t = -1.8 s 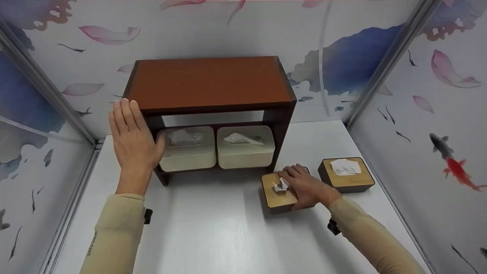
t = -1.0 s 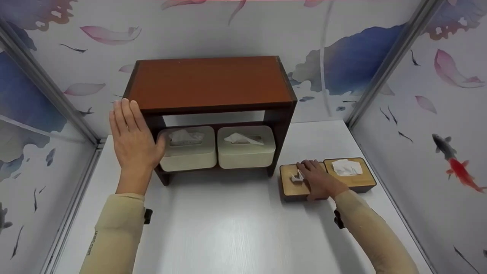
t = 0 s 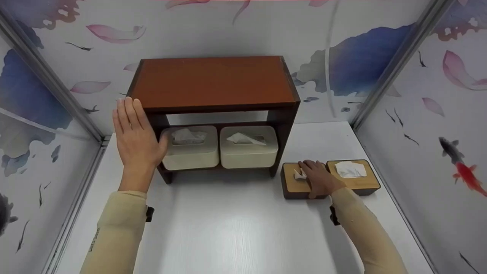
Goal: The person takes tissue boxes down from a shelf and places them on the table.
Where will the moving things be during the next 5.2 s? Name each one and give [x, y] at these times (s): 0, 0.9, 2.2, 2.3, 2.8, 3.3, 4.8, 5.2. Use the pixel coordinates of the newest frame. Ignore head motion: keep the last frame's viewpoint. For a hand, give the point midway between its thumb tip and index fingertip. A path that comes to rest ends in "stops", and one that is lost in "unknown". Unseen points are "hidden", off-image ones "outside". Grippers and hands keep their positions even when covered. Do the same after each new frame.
right hand: [306, 179] [304, 175] [264, 187] [260, 186] [242, 177] [234, 161] [229, 148] [229, 148]

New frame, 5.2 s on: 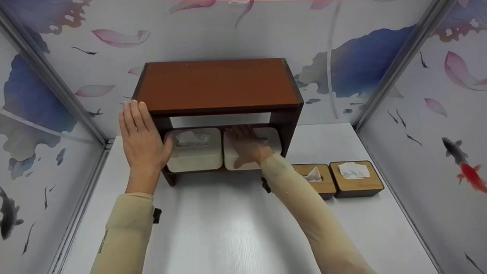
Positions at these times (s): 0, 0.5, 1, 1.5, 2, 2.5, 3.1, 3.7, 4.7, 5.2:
cream tissue box: [253, 148] [253, 148] [253, 150] [253, 154] [253, 162] [255, 174] [258, 191] [266, 206] [286, 214] [303, 215]
right hand: [233, 150] [233, 149] [233, 151] [233, 156] [233, 162] [233, 175] [237, 193] [246, 205] [265, 213] [281, 214]

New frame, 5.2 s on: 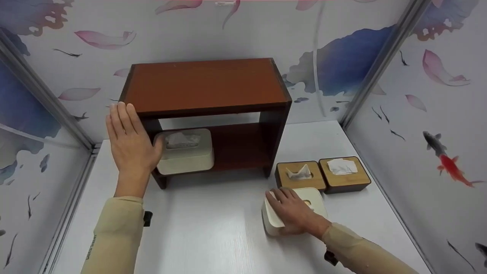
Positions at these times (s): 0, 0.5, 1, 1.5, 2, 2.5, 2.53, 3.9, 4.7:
cream tissue box: [294, 212] [311, 209] [326, 206] [343, 204] [354, 201] stops
right hand: [273, 212] [291, 210] [305, 208] [325, 205] [334, 203] [337, 202] [337, 201] [294, 195] [250, 198]

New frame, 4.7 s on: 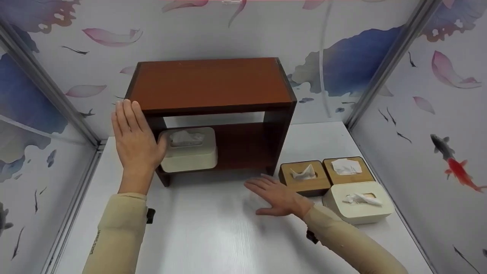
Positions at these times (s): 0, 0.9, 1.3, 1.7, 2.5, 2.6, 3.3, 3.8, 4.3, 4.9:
cream tissue box: [188, 149] [188, 149] [188, 149] [188, 149] [188, 149] [188, 149] [190, 152] [192, 155] [198, 159] [210, 173]
right hand: [253, 198] [212, 167] [203, 154] [195, 146] stops

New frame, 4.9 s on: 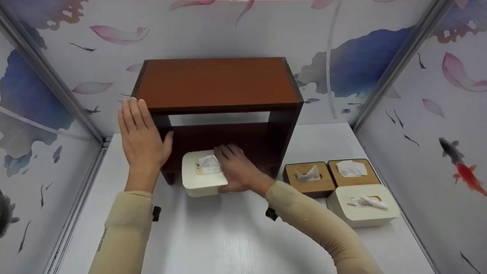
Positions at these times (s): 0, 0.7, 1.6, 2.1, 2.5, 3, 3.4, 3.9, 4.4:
cream tissue box: [214, 172] [234, 191] [259, 207] [266, 210] [269, 212] [280, 218] [294, 215] [304, 211] [309, 211]
right hand: [221, 170] [239, 189] [262, 205] [269, 207] [272, 209] [283, 213] [297, 212] [306, 209] [311, 209]

